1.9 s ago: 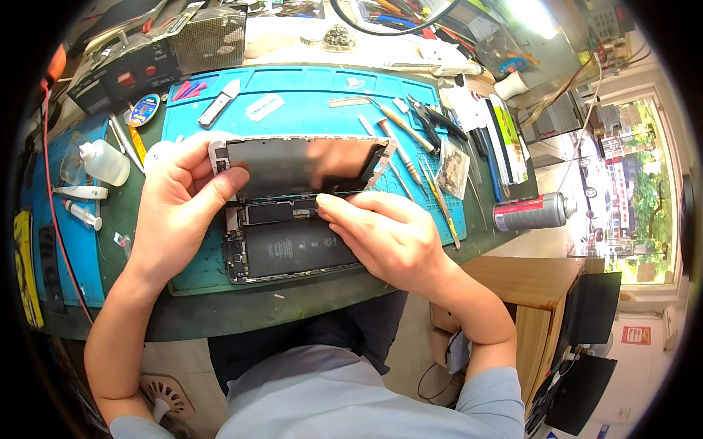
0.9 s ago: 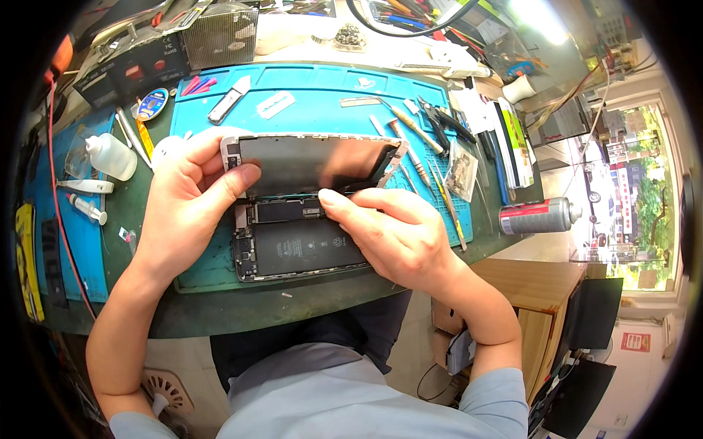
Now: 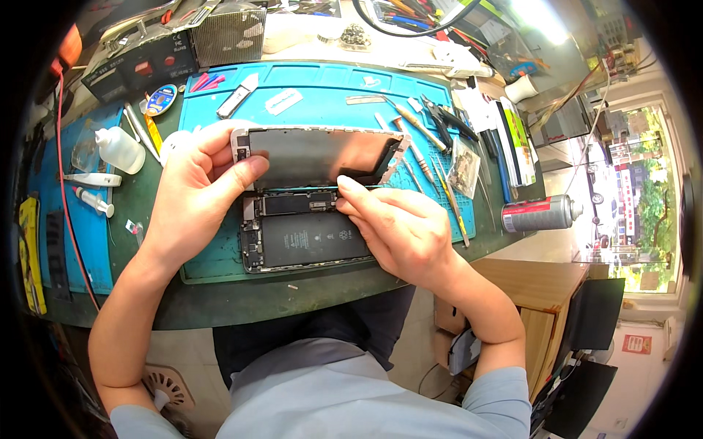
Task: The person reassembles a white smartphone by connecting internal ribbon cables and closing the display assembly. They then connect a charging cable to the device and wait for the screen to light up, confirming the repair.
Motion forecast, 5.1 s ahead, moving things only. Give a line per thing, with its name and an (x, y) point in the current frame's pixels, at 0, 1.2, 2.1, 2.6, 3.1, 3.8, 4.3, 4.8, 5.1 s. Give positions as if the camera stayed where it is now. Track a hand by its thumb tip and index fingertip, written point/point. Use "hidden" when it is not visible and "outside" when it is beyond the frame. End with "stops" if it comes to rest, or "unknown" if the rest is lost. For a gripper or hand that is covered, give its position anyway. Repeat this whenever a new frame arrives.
white smartphone: (313, 201) (314, 202) (319, 208) (306, 216) (310, 216) (313, 221) (322, 223) stops
red and silver spray can: (542, 214) (542, 214) (576, 332) (576, 335) (574, 341) stops
bunch of white power cables: (596, 121) (596, 121) (596, 121) (596, 121) (596, 121) (596, 121) (575, 139) (584, 199) (545, 248)
left hand: (261, 163)/(267, 148) (250, 172)/(255, 152) (242, 241)/(285, 169) (226, 253)/(272, 173) (243, 256)/(263, 175) (254, 268)/(260, 175) (274, 285)/(250, 166) (268, 273)/(237, 153) (266, 265)/(237, 145)
right hand: (360, 217)/(346, 185) (510, 230)/(557, 230) (580, 322)/(584, 334) (575, 318)/(582, 342) (561, 327)/(570, 354) (531, 196)/(538, 184) (529, 123)/(532, 122) (541, 178)/(539, 179) (505, 233)/(502, 241)

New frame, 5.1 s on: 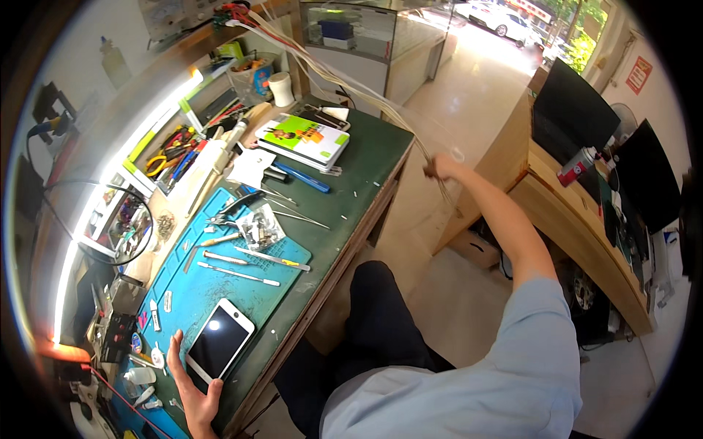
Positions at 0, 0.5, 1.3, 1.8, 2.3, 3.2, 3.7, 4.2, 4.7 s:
bunch of white power cables: (426, 157) (425, 189) (400, 213) (394, 227) (404, 231) (383, 279) (277, 311) (277, 299) (279, 276)
left hand: (222, 379)/(170, 339) (220, 384)/(165, 351) (362, 310)/(354, 279) (358, 321)/(357, 296) (343, 328)/(344, 311) (388, 420)/(405, 408) (274, 386)/(264, 383) (245, 373)/(200, 342) (230, 367)/(200, 335)
right hand: (421, 168)/(428, 174) (415, 181)/(411, 196) (419, 142)/(407, 154) (423, 140)/(411, 149) (421, 154)/(411, 167) (422, 154)/(427, 139) (288, 388)/(261, 376) (252, 316)/(253, 310) (243, 291)/(245, 288)

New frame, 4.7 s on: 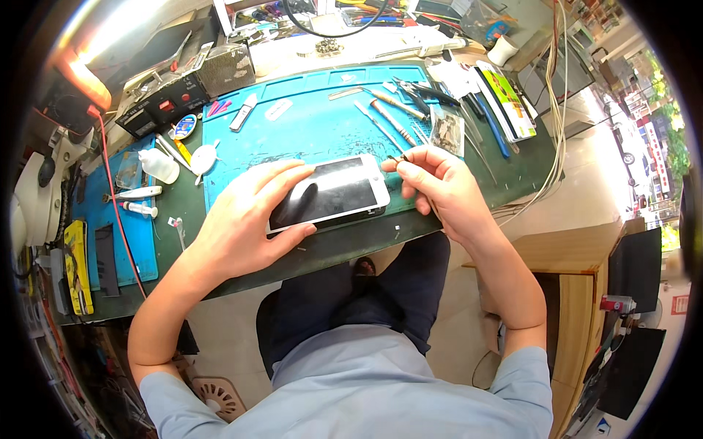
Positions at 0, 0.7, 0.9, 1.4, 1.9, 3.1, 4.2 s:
white smartphone: (327, 194) (314, 186) (308, 182) (303, 182) (299, 180) (296, 182) (308, 189)
bunch of white power cables: (533, 198) (533, 191) (535, 187) (537, 182) (540, 177) (542, 172) (541, 179)
left hand: (305, 229)/(309, 170) (267, 168)/(278, 135) (267, 167)/(280, 131) (271, 166)/(283, 131) (273, 165)/(285, 132) (275, 165)/(284, 131) (272, 168)/(284, 139)
right hand: (403, 167)/(398, 166) (361, 184)/(353, 174) (359, 186)/(346, 173) (367, 189)/(344, 172) (368, 191)/(338, 176) (371, 197)/(342, 182) (360, 198)/(351, 187)

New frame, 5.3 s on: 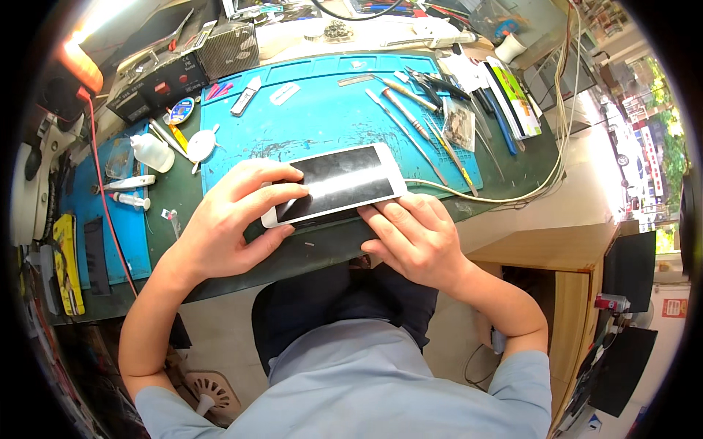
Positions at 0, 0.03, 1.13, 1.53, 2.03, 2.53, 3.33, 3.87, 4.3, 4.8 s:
white smartphone: (334, 184) (335, 184) (324, 186) (317, 188) (316, 194) (322, 197) (323, 196) stops
left hand: (277, 231)/(303, 193) (277, 232)/(302, 193) (284, 238)/(291, 148) (278, 238)/(281, 146) (276, 243)/(281, 149) (280, 247)/(288, 150) (281, 249)/(288, 151) (284, 247)/(294, 148) stops
right hand: (367, 244)/(369, 209) (367, 246)/(369, 210) (432, 266)/(435, 258) (439, 242)/(442, 236) (430, 236)/(443, 229) (433, 249)/(437, 235) (441, 245)/(445, 236) stops

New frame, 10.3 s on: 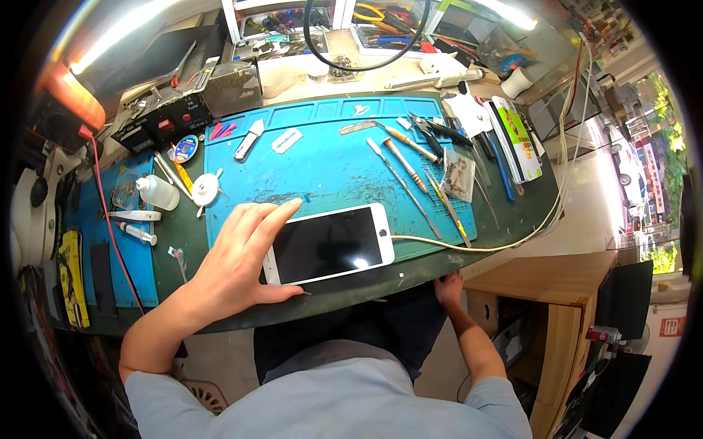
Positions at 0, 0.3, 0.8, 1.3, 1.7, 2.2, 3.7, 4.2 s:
left hand: (291, 288)/(301, 204) (292, 288)/(302, 203) (291, 288)/(300, 204) (288, 289)/(296, 207) (287, 289)/(295, 207) (288, 289)/(298, 206) (277, 286)/(272, 192) (278, 285)/(277, 194)

